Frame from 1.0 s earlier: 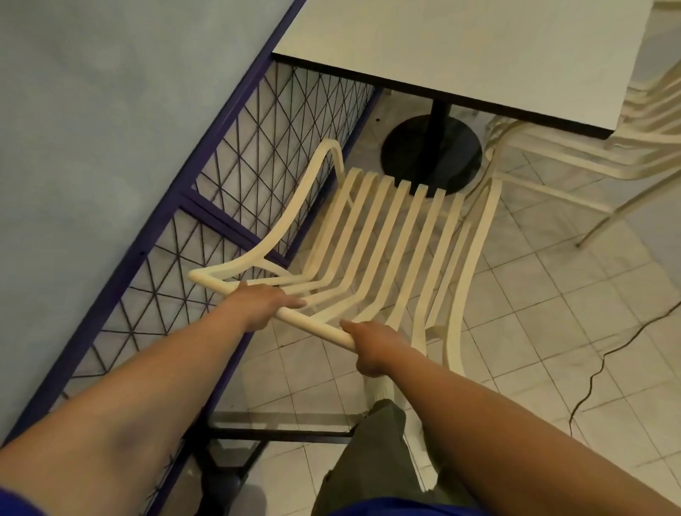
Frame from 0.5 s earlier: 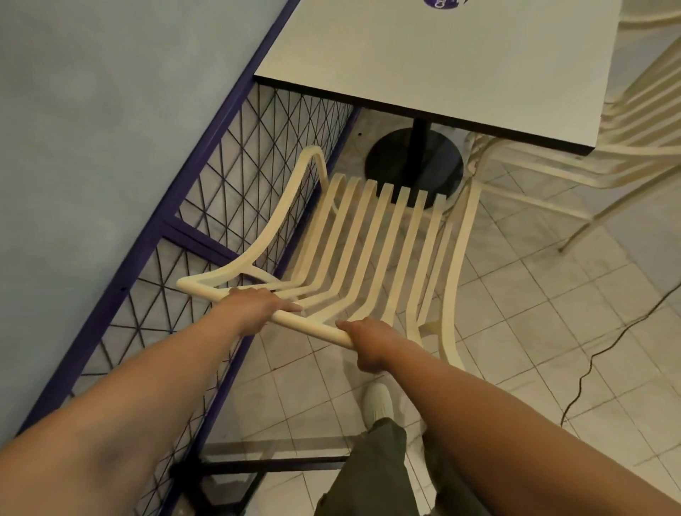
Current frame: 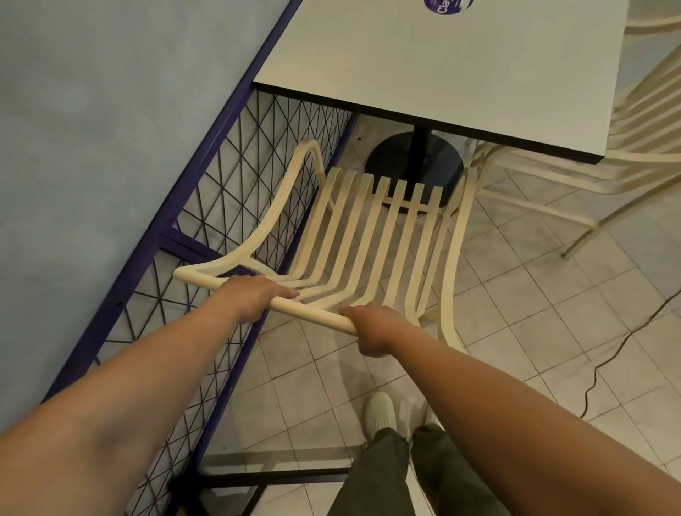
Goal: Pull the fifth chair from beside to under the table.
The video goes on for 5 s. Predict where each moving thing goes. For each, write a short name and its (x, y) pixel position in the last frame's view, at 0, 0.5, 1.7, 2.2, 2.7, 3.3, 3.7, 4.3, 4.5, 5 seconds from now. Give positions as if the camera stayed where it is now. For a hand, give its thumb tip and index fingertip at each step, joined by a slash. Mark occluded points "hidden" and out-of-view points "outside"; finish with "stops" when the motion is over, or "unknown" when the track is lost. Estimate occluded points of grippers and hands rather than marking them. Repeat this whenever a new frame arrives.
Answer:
cream slatted armchair: (351, 261) (359, 261) (342, 223) (340, 242) (333, 251) (333, 241) (337, 228) stops
left hand: (257, 301)/(300, 289) (257, 307)/(288, 295) (247, 260)/(291, 251) (237, 277)/(287, 272) (225, 297)/(276, 282) (223, 284)/(277, 277) (234, 263)/(285, 258) (249, 268)/(284, 253) (239, 265)/(282, 253) (260, 276)/(289, 247)
right hand: (361, 339)/(338, 318) (382, 353)/(349, 311) (377, 306)/(344, 267) (374, 335)/(340, 291) (361, 354)/(328, 307) (368, 343)/(332, 298) (374, 320)/(339, 277) (375, 310)/(347, 265) (374, 311)/(343, 273) (362, 311)/(356, 278)

